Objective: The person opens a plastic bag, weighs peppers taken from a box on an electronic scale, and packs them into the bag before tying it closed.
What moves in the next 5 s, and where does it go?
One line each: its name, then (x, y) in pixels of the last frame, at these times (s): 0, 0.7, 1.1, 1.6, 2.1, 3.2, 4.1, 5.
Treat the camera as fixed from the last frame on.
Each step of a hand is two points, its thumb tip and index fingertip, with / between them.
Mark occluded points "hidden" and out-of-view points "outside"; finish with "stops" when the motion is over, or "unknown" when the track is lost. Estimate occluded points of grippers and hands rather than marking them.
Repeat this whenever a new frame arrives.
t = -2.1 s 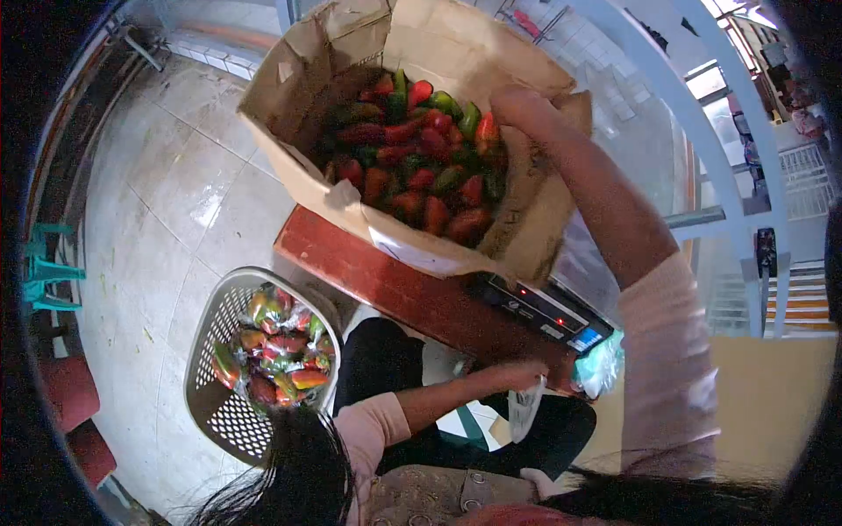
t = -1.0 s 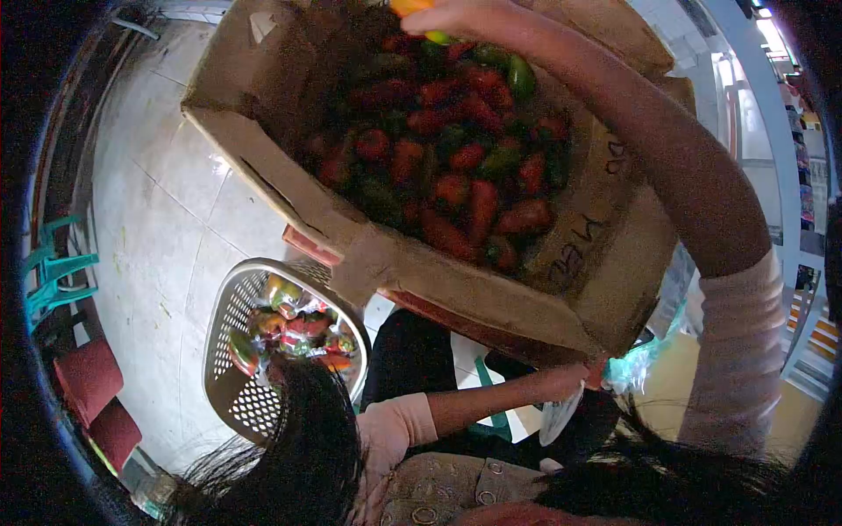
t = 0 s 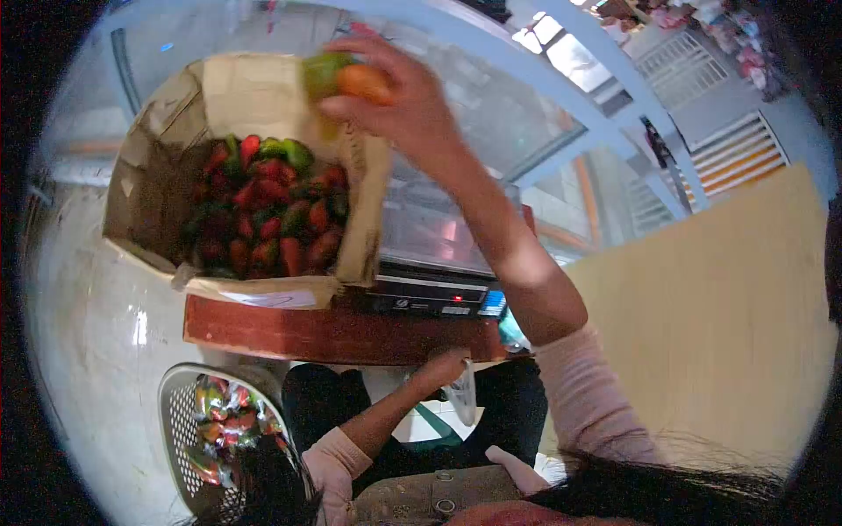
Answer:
bright orange-red pepper: (364, 83) (464, 180) (487, 205) hidden hidden (468, 182) stops
small green pepper: (324, 72) (444, 239) (445, 220) stops
right hand: (329, 110)/(336, 57) (467, 239)/(442, 236) (474, 211)/(478, 199) (441, 216)/(448, 182) (244, 187)/(237, 184) (213, 225)/(203, 217) (261, 193)/(259, 187) (275, 212)/(273, 222)

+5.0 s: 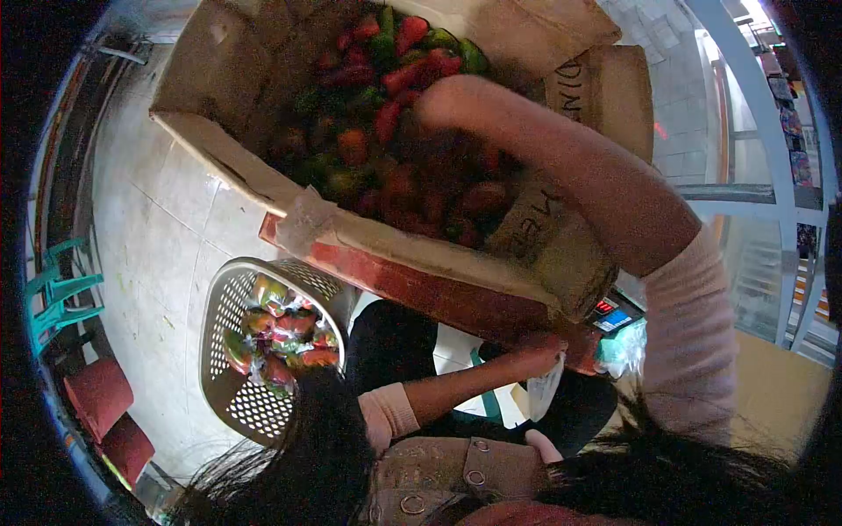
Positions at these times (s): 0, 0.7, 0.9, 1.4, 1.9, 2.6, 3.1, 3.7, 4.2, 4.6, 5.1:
clear plastic bag: (543, 388) (542, 394) (541, 400) (527, 403) (489, 402) (465, 427) (449, 394) (460, 399) stops
long dark red-orange pepper: hidden hidden hidden (670, 103) (580, 432) (563, 425) (566, 408) (649, 241) (658, 242) stops
orange and green pepper: hidden hidden hidden hidden (566, 486) (556, 483) (554, 469) (576, 446) (594, 425) (528, 426) (672, 362)
left hand: (555, 354)/(557, 351) (554, 365)/(565, 358) (554, 370)/(560, 366) (535, 381)/(550, 374) (480, 389)/(494, 380) (444, 432)/(447, 418) (418, 391)/(430, 373) (441, 386)/(444, 377) (444, 386)/(447, 379) (440, 398)/(435, 385) (439, 389)/(443, 380)
right hand: (426, 128)/(417, 137) (426, 153)/(424, 141) (425, 145)/(424, 133) (644, 346)/(735, 205) (590, 454)/(573, 442) (575, 455)/(564, 425) (574, 434)/(557, 418) (654, 264)/(665, 250) (611, 386)/(600, 385) (539, 393)/(526, 388) (648, 328)/(677, 309)

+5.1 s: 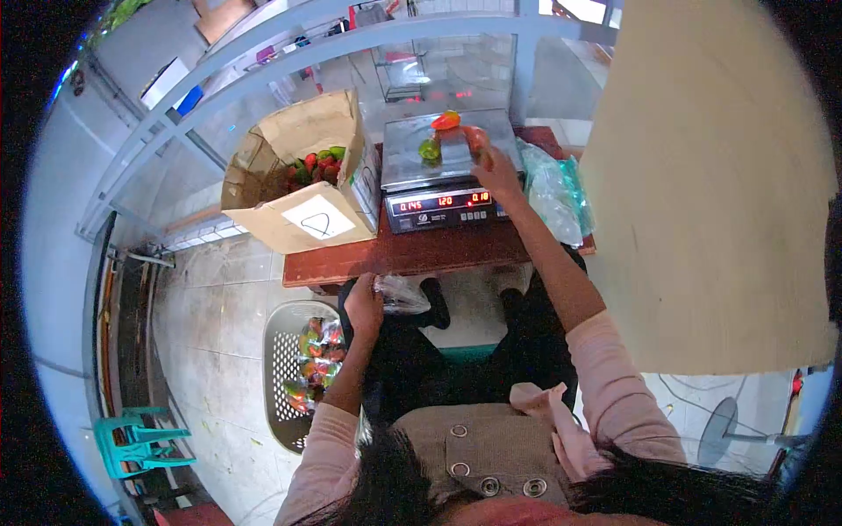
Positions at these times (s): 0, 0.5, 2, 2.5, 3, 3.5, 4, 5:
clear plastic bag: (401, 295) (402, 296) (470, 320) (480, 316) (499, 304) (507, 289) (512, 280) (506, 278)
orange and green pepper: (484, 158) (451, 140) (445, 157) (431, 150) (418, 121) (281, 159) hidden hidden
left hand: (377, 287)/(375, 279) (382, 283)/(378, 279) (452, 303)/(454, 293) (465, 302)/(467, 289) (497, 281)/(499, 277) (500, 266)/(505, 261) (502, 260)/(505, 257) (495, 256)/(501, 253)
right hand: (475, 168)/(483, 143) (447, 163)/(447, 140) (434, 235)/(431, 228) (429, 159)/(424, 142) (408, 103)/(412, 114) (275, 141)/(287, 148) (328, 167)/(331, 166) (316, 192)/(308, 184)

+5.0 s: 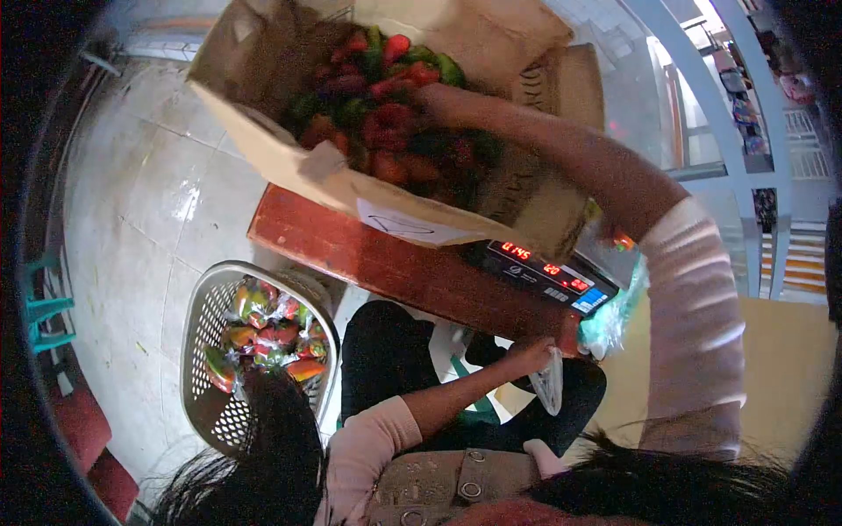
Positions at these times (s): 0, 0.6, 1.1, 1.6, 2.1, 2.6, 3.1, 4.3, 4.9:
clear plastic bag: (547, 381) (544, 387) (503, 380) (491, 400) (504, 407) (505, 389) (488, 387) (500, 388) (491, 395)
small green pepper: (583, 202) (583, 202) (583, 202) (583, 202) (583, 202) (583, 202) (583, 202) (583, 202) (499, 411)
long dark red-orange pepper: (621, 238) (621, 238) (621, 238) (621, 238) (621, 238) (621, 238) (627, 214) (587, 208) (529, 441)
small red pepper: hidden (619, 241) (599, 231) stops
left hand: (550, 352)/(553, 348) (547, 362)/(551, 354) (500, 359)/(509, 347) (492, 407)/(498, 394) (495, 408)/(501, 395) (476, 390)/(488, 385) (481, 381)/(489, 374) (493, 376)/(498, 367) (486, 372)/(487, 370)
right hand: (397, 130)/(384, 97) (623, 258)/(637, 249) (593, 301)/(620, 284) (505, 396)/(512, 381) (517, 406)/(521, 392) (535, 389)/(542, 377) (623, 221)/(636, 209) (573, 193)/(574, 197) (530, 465)/(500, 426)

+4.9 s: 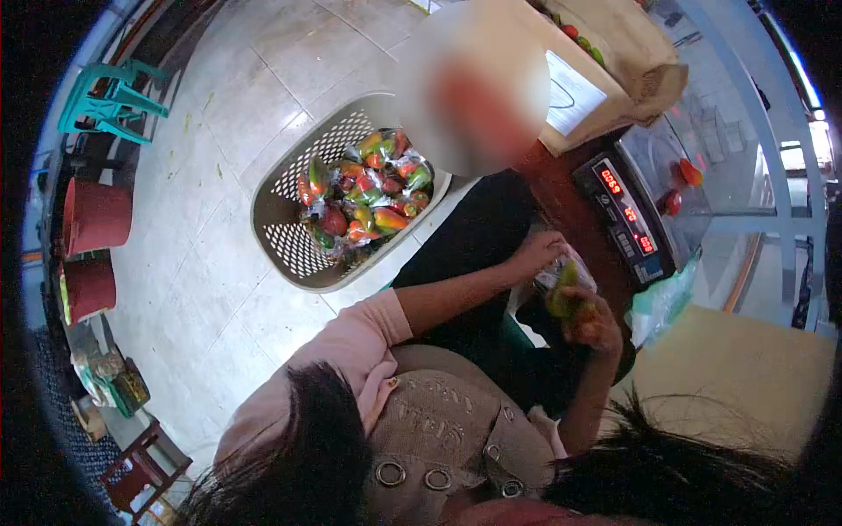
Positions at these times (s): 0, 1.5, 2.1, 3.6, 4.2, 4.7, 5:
clear plastic bag: (559, 279) (550, 264) (561, 250) (569, 279) (571, 274) (557, 278) (565, 275)
bright orange-red pepper: (689, 172) (689, 172) (689, 172) (684, 170) (628, 276) (582, 277) (559, 277)
long dark red-orange pepper: (585, 320) (547, 270) hidden hidden hidden hidden hidden
left hand: (566, 249)/(564, 254) (561, 249)/(557, 253) (569, 270)/(564, 264) (569, 249)/(562, 257) (569, 246)/(568, 252) (571, 276)/(566, 276) (566, 260)/(565, 261)
right hand: (589, 325)/(568, 288) (549, 269)/(549, 256) (564, 270)/(557, 249) (684, 168)/(688, 167) (629, 285)/(626, 260) (554, 273)/(553, 266) (562, 275)/(563, 265)

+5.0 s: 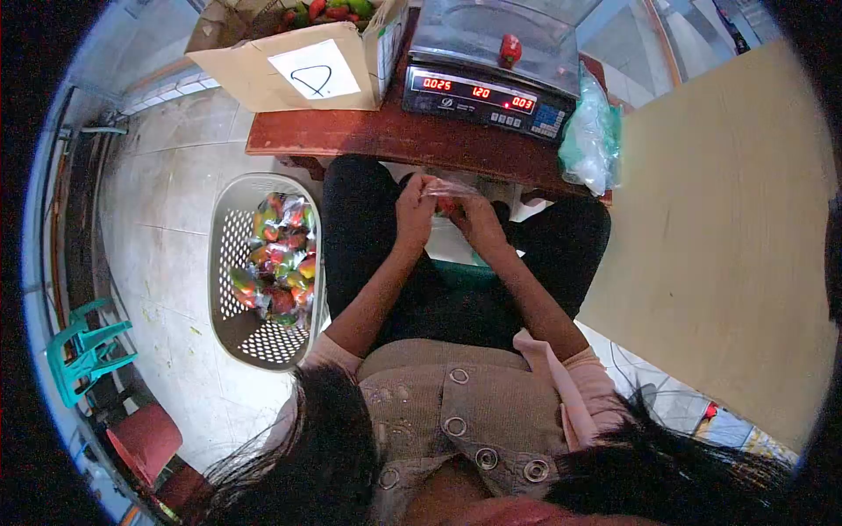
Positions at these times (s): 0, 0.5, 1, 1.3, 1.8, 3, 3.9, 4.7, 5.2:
clear plastic bag: (450, 199) (451, 189) (447, 194) (447, 195) (445, 196) (441, 194) (524, 207) (509, 214) (480, 232)
bright orange-red pepper: (447, 205) (443, 200) (438, 194) (438, 192) hidden hidden (542, 235) (507, 227) hidden
small red pepper: (509, 50) (509, 50) (509, 50) (500, 47) (452, 195) (432, 197) (496, 228) (474, 243) hidden
left hand: (437, 187)/(440, 188) (438, 183)/(442, 189) (426, 172)/(432, 177) (425, 173)/(433, 179) (435, 177)/(439, 180) (422, 173)/(426, 179) (558, 156)/(566, 130) (498, 163)/(501, 185) (475, 205)/(464, 211)
right hand: (447, 202)/(445, 191) (450, 191)/(446, 188) (521, 41)/(532, 30) (496, 59)/(504, 40) (459, 207)/(456, 182) (464, 204)/(465, 191) (530, 159)/(526, 127) (645, 129)/(629, 76) (540, 137)/(531, 171)

